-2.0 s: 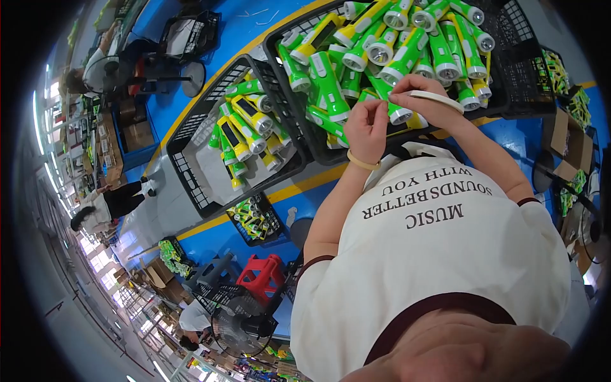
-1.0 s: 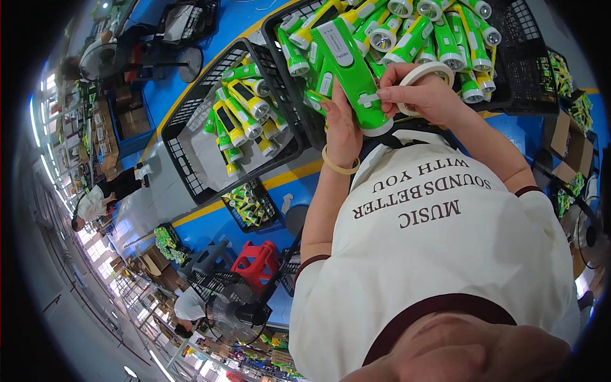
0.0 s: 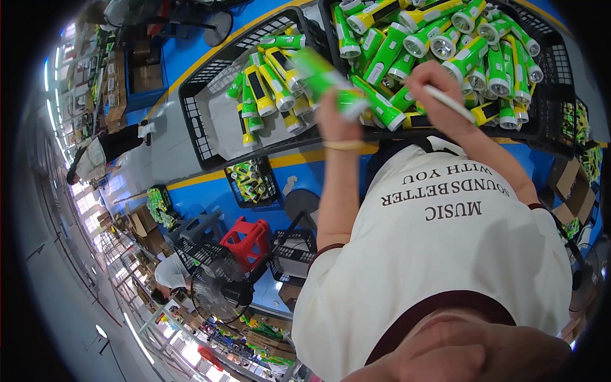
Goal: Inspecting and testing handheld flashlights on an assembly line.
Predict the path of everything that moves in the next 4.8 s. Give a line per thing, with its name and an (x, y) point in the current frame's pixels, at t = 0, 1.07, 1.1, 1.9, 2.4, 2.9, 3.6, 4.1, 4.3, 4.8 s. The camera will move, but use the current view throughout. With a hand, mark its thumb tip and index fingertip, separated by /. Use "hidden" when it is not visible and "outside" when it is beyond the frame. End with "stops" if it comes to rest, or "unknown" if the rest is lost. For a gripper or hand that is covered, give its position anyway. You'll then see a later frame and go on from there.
roll of white masking tape: (449, 103) (493, 111) (491, 110) (464, 110) (450, 93) (430, 88) (394, 103) (374, 116) (361, 113) (452, 76)
green and yellow flashlight: (327, 84) (318, 102) stops
green and yellow flashlight: (385, 54) (380, 58) (383, 62) (396, 113) (377, 115) (340, 117) (304, 130) (293, 139) (282, 130) (234, 103)
left hand: (332, 89)/(338, 83) (395, 86)/(379, 67) (400, 89)/(386, 67) (410, 102)/(396, 85) (385, 105)/(385, 87) (373, 102)/(366, 83) (331, 110)/(330, 91) (324, 112)/(327, 106) (307, 101)/(313, 96) (227, 89)/(234, 87)
right hand: (410, 84)/(417, 85) (460, 97)/(460, 101) (459, 97)/(459, 101) (420, 95)/(427, 93) (403, 84)/(410, 86) (385, 84)/(390, 87) (348, 104)/(357, 103) (331, 113)/(339, 112) (320, 104)/(328, 104) (412, 50)/(416, 57)

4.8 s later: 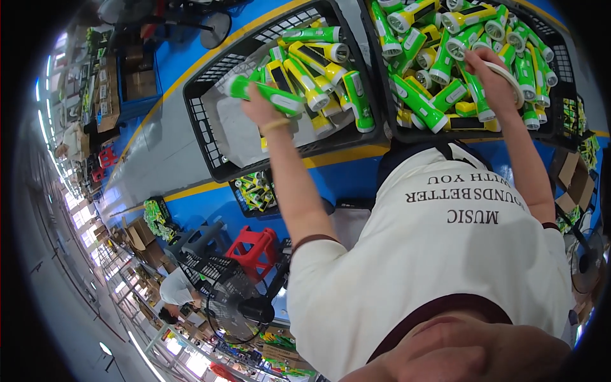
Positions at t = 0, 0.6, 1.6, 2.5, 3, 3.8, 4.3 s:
roll of white masking tape: (504, 84) (500, 101) (505, 93) (411, 71) (486, 92) (525, 105) (557, 145)
green and yellow flashlight: (384, 29) (384, 29) (432, 66) (250, 124) (223, 90) (232, 84) (232, 84)
left hand: (251, 83)/(257, 81) (415, 15)/(405, 3) (450, 90)/(416, 52) (257, 120)/(256, 118) (242, 98)/(234, 97) (178, 249)/(185, 300) (396, 21)/(392, 15)
right hand: (470, 55)/(470, 62) (468, 78)/(467, 82) (464, 99)/(466, 97) (371, 74)/(381, 73) (448, 71)/(455, 79) (492, 81)/(494, 83) (544, 131)/(546, 127)

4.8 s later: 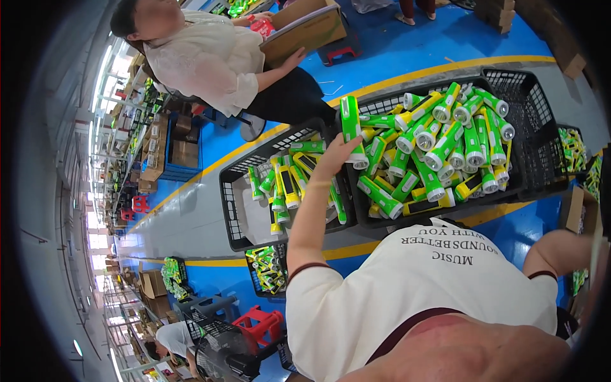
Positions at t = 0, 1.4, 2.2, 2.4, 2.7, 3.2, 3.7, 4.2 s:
roll of white masking tape: (597, 253) (458, 155) (446, 183) (441, 178) (442, 180) (448, 176) (419, 176) (463, 198)
green and yellow flashlight: (352, 132) (372, 156) (375, 158) (377, 152) (375, 145) (391, 163) (340, 167) (274, 171)
left hand: (359, 144)/(356, 141) (387, 174)/(382, 151) (366, 174)/(376, 144) (382, 174)/(374, 142) (387, 172)/(370, 142) (398, 182)/(397, 164) (342, 176)/(348, 171) (277, 173)/(271, 172)
right hand: (567, 245)/(579, 231) (424, 135)/(423, 138) (406, 182)/(410, 181) (400, 179)/(406, 178) (400, 174)/(411, 170) (407, 184)/(420, 179) (392, 171)/(396, 171) (440, 185)/(444, 188)

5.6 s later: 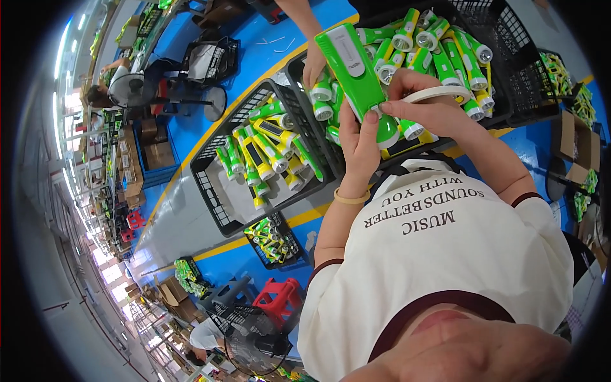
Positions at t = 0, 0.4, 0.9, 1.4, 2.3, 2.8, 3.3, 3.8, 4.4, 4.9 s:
roll of white masking tape: (437, 95) (395, 108) (397, 111) (431, 112) (421, 112) (355, 127) (394, 122) (438, 124) (459, 121) (472, 122)
green and yellow flashlight: (358, 84) (321, 114) (230, 153) (235, 157) (235, 157) (235, 157) hidden hidden hidden hidden
green and yellow flashlight: (322, 97) (322, 97) (322, 97) (322, 83) (347, 100) (305, 143) (233, 144) (237, 153) stops
left hand: (371, 112)/(361, 87) (345, 123)/(336, 110) (239, 160)/(237, 167) (338, 95)/(321, 90) (360, 124)/(347, 101) (319, 150)/(313, 138) (246, 148)/(236, 151) (353, 152)/(354, 141) (355, 112)/(347, 104) (350, 102)/(348, 104)
right hand: (387, 109)/(395, 107) (351, 121)/(362, 117) (360, 112)/(370, 114) (392, 107)/(399, 109) (373, 119)/(384, 114) (323, 145)/(332, 142) (358, 121)/(366, 121) (403, 117)/(409, 122) (425, 115)/(429, 118) (440, 115)/(443, 118)

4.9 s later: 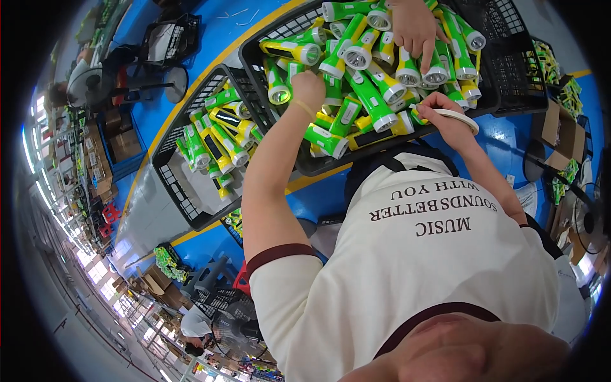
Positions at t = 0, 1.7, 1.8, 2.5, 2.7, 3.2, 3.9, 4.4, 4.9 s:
roll of white masking tape: (455, 119) (426, 130) (426, 129) (403, 144) (403, 145) (387, 114) (405, 116) (449, 130) (464, 127)
green and yellow flashlight: (297, 78) (302, 168) (301, 168) (322, 170) (324, 161) (324, 149) (200, 137) (213, 151) (213, 151)
green and yellow flashlight: hidden hidden hidden hidden hidden hidden hidden (331, 19) (314, 24)
left hand: (314, 85)/(312, 87) (312, 149)/(314, 129) (311, 150)/(311, 132) (316, 169)/(307, 117) (324, 153)/(313, 117) (330, 130)/(327, 120) (224, 114)/(206, 119) (334, 35)/(331, 9) (341, 34)/(314, 15)
right hand: (418, 108)/(422, 111) (379, 119)/(383, 121) (378, 121)/(382, 122) (343, 162)/(353, 157) (344, 154)/(359, 143) (337, 124)/(349, 121) (359, 109)/(368, 111) (408, 110)/(413, 116) (426, 105)/(429, 108)

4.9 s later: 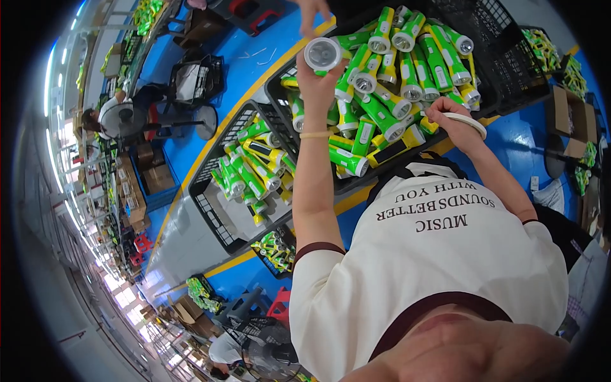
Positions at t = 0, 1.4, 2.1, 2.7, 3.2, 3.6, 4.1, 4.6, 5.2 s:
roll of white masking tape: (465, 125) (406, 154) (415, 146) (535, 100) (511, 108) (521, 72) (385, 121) (372, 131) (386, 121)
green and yellow flashlight: (323, 57) (337, 135) (345, 126) (526, 63) (497, 89) (495, 74) hidden hidden hidden
green and yellow flashlight: hidden hidden hidden hidden hidden (355, 91) (353, 142) (332, 162) (341, 158)
left hand: (345, 62)/(321, 49) (358, 154)/(344, 117) (333, 128)/(335, 101) (362, 108)/(359, 96) (370, 91)/(346, 75) (370, 99)/(338, 75) (345, 133)/(343, 115) (306, 157)/(322, 132) (340, 145)/(338, 134)
right hand: (427, 112)/(431, 116) (366, 165)/(367, 161) (392, 168)/(395, 163) (510, 72)/(510, 76) (494, 104)/(496, 102) (497, 51)/(494, 53) (359, 128)/(365, 132) (334, 152)/(341, 152) (345, 140)/(356, 137)

